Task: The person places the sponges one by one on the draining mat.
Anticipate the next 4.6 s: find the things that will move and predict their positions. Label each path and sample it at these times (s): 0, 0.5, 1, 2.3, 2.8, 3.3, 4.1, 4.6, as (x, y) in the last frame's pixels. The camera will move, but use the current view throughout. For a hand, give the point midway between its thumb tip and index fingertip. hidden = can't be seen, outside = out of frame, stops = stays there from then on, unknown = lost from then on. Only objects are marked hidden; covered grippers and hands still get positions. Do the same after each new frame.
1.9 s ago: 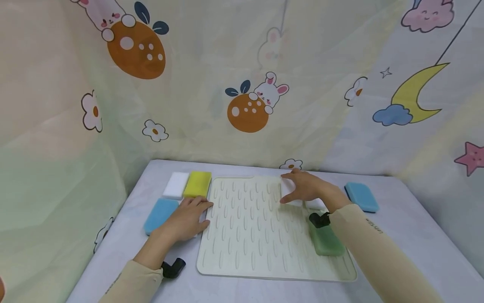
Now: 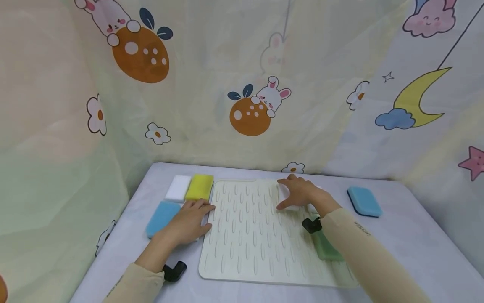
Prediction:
right hand: (279, 196) (278, 196) (278, 195) (288, 194) (300, 197) (317, 198) (336, 206) (335, 215)

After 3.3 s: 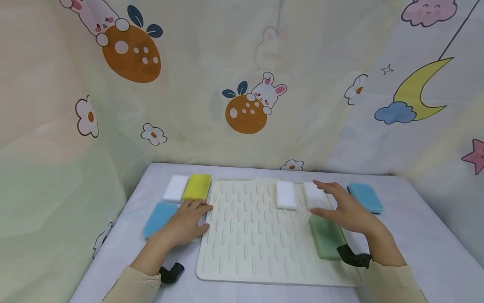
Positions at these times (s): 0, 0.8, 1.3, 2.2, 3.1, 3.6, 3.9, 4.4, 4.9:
white sponge: hidden hidden hidden (192, 225) (189, 225) (214, 225) (239, 227) (276, 231) (292, 234)
left hand: (212, 217) (211, 218) (212, 217) (205, 221) (200, 228) (224, 224) (250, 226) (286, 232) (300, 235)
right hand: (315, 196) (336, 203) (335, 213) (335, 215) unknown

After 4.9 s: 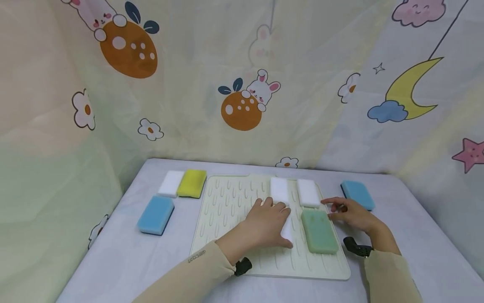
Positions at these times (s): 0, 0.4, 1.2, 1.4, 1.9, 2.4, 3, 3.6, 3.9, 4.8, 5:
left hand: (292, 229) (296, 233) (296, 235) (296, 234) (298, 233) (285, 220) (266, 213) (248, 207) (240, 203) (210, 187) (206, 186)

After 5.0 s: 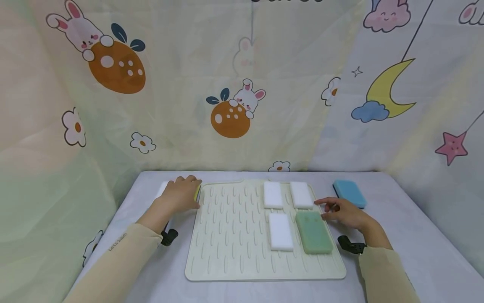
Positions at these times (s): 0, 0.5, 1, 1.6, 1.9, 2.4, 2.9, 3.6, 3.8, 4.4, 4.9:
yellow sponge: (190, 193) (190, 193) (188, 193) (188, 194) (188, 193) (192, 192) (203, 194) (209, 197) stops
left hand: (200, 195) (198, 193) (199, 194) (199, 195) (199, 195) (206, 192) (216, 193) (222, 196) stops

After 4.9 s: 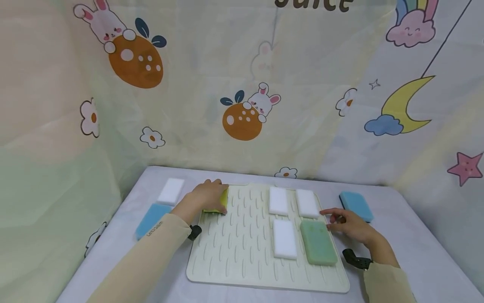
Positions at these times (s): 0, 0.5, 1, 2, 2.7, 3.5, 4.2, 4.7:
left hand: (230, 201) (230, 200) (228, 196) (201, 186) (183, 192) stops

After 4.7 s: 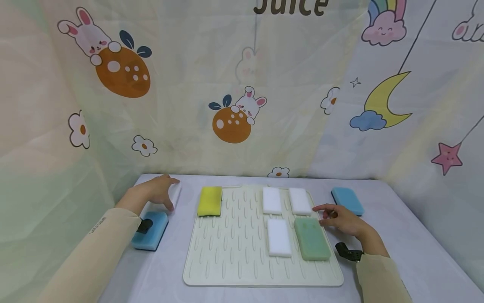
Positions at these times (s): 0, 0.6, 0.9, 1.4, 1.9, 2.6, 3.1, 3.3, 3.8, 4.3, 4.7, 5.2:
white sponge: (169, 196) (176, 195) (181, 194) (192, 193) (202, 193) (219, 195) (233, 198) (237, 199) (240, 202) stops
left hand: (177, 198) (185, 196) (192, 194) (202, 194) (212, 194) (229, 195) (243, 198) (246, 200) (249, 205) stops

